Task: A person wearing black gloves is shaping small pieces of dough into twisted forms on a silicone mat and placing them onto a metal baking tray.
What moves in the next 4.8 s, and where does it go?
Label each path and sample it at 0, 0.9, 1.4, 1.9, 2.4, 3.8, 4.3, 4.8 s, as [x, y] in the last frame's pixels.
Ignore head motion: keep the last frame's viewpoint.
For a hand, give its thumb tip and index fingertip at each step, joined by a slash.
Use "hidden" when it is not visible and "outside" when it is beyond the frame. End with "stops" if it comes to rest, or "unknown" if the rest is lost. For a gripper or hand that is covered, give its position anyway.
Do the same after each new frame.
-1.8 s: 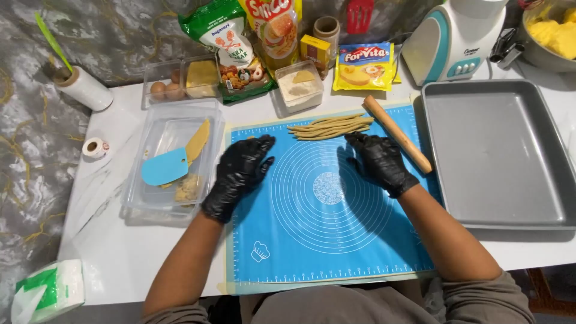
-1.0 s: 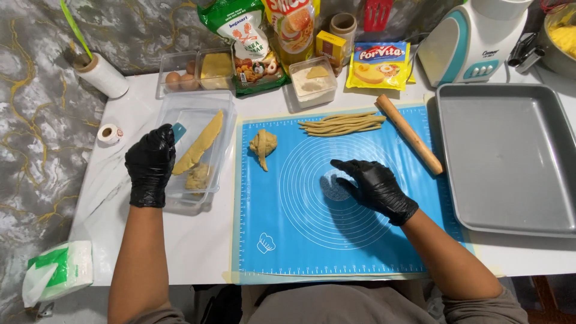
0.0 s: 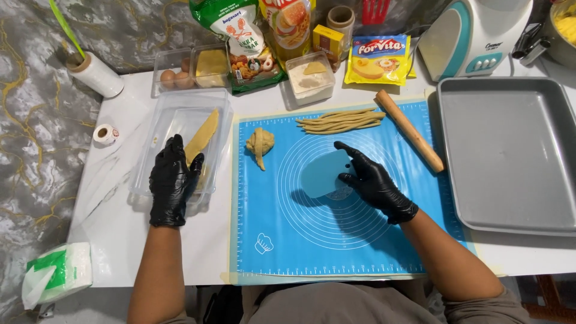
blue plastic dough scraper: [325, 174] [365, 143] [412, 118] [365, 146] [341, 166] [313, 157] [298, 156] [296, 158]
long flat piece of dough: [200, 140] [187, 126] [363, 183] [342, 194] [340, 193] [335, 194] [335, 197] [336, 198]
left hand: [202, 156]/[177, 137] [189, 126]/[180, 130] [353, 178]/[359, 175] [306, 169]/[309, 157] [313, 183]/[317, 166] [312, 197]/[307, 179] stops
right hand: [336, 175]/[339, 141] [376, 147]/[378, 137] [417, 128]/[425, 117] [368, 155]/[380, 119] [348, 178]/[348, 153] [326, 172]/[316, 143] [316, 171]/[304, 146] [314, 173]/[300, 155]

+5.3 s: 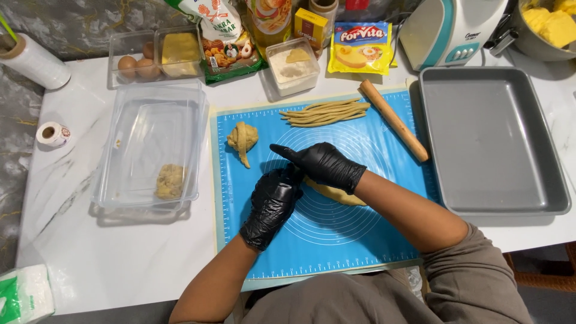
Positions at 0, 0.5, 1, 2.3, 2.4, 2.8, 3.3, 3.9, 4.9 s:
left hand: [308, 188]/[296, 176] [314, 192]/[304, 176] [317, 188]/[304, 173] [323, 183]/[301, 174] [323, 182]/[301, 174] [327, 181]/[302, 174] [324, 175]/[300, 174] [323, 181]/[300, 172] [322, 191]/[306, 169]
right hand: [302, 168]/[277, 145] [299, 166]/[282, 137] [316, 177]/[295, 147] [335, 186]/[308, 156] [335, 185]/[306, 155] [343, 189]/[319, 166] [342, 194]/[321, 168] [360, 198]/[337, 170] [374, 204]/[356, 183]

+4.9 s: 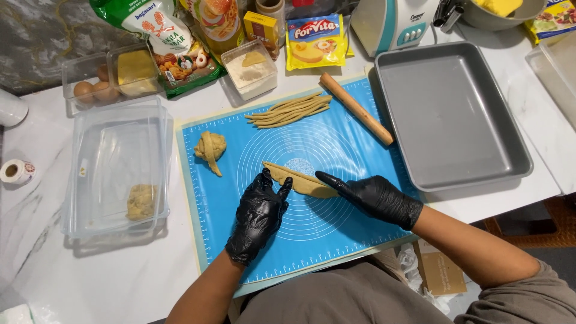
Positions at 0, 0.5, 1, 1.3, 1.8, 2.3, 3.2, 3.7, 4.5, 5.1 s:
left hand: [294, 189]/[277, 169] [294, 190]/[279, 167] [290, 194]/[278, 167] [284, 196]/[273, 169] [283, 199]/[276, 171] [283, 199]/[280, 172] [285, 203]/[289, 177] [293, 207]/[292, 176] [300, 212]/[297, 184] [298, 212]/[293, 182]
right hand: [346, 194]/[325, 176] [312, 189]/[304, 171] [294, 177]/[274, 161] [283, 171]/[264, 147] [283, 170]/[262, 154] [267, 172]/[257, 133] [300, 188]/[306, 185] [310, 178]/[283, 152] [321, 192]/[291, 170] [318, 193]/[305, 173]

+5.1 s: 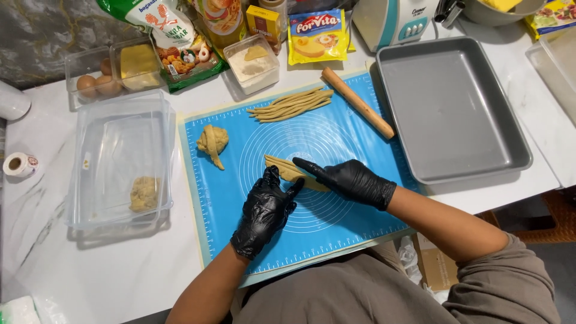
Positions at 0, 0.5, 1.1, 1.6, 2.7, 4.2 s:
blue plastic dough scraper: hidden hidden hidden [271, 159] [296, 147] [318, 136]
long flat piece of dough: [301, 177] [301, 176] [300, 178] [308, 186] [301, 177] [311, 220]
left hand: [300, 204]/[295, 174] [304, 203]/[295, 174] [299, 198]/[300, 170] [293, 198]/[300, 172] [272, 175]/[263, 159] [314, 225]/[329, 215]
right hand: [319, 184]/[306, 164] [341, 187]/[325, 165] [324, 187]/[309, 170] [286, 175]/[266, 151] [305, 159]/[291, 136] [317, 136]/[314, 103]

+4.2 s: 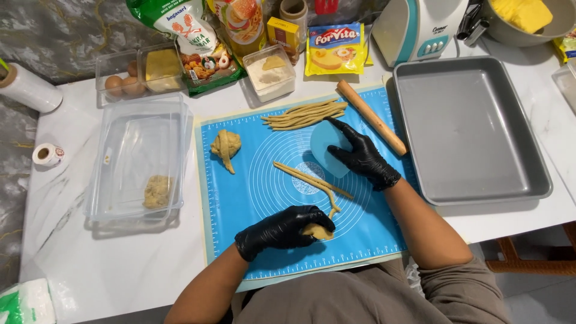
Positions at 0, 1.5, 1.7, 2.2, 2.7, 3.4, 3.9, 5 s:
blue plastic dough scraper: [328, 148] [291, 187] [288, 191] [200, 157] [172, 148] stops
long flat piece of dough: [316, 231] [144, 176] [146, 171] [141, 180] stops
thin dough strip: [315, 179] hidden hidden hidden hidden [310, 173] [321, 160] [291, 128]
thin dough strip: [317, 185] [260, 212] [260, 212] [260, 212] [260, 212] [271, 185] [246, 187] hidden
left hand: [318, 237]/[334, 228] [151, 175]/[137, 163] [148, 187]/[143, 168] [129, 188]/[119, 173] [209, 200]/[210, 181] [267, 192]/[267, 189] [234, 190]/[234, 184] [269, 190]/[271, 183]
right hand: [328, 148]/[328, 116] [301, 192]/[288, 154] [295, 195]/[282, 159] [214, 166]/[213, 147] [257, 170]/[243, 150] [337, 176]/[331, 167] [348, 141]/[342, 136] [307, 148]/[300, 126]

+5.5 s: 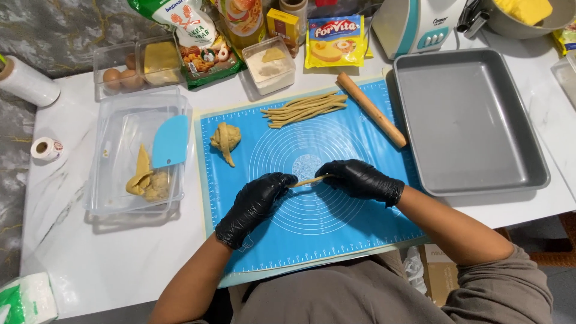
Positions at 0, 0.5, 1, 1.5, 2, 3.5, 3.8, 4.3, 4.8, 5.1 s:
thin dough strip: [308, 181] [302, 185] [306, 177] [310, 169] [318, 184] [313, 191] [316, 188] [321, 184] [310, 178] [317, 193]
left hand: [286, 190]/[295, 178] [319, 215]/[316, 182] [313, 195]/[310, 161] [310, 191]/[308, 160] [318, 232]/[312, 195] [317, 248]/[307, 207] [325, 220]/[312, 181] [323, 231]/[318, 194] [314, 205]/[305, 172] [318, 241]/[310, 203]
right hand: [325, 181]/[318, 176] [313, 209]/[310, 178] [308, 193]/[305, 157] [307, 189]/[305, 152] [328, 216]/[327, 174] [341, 209]/[332, 177] [315, 205]/[307, 177] [326, 218]/[318, 186] [314, 199]/[306, 167] [335, 219]/[326, 180]

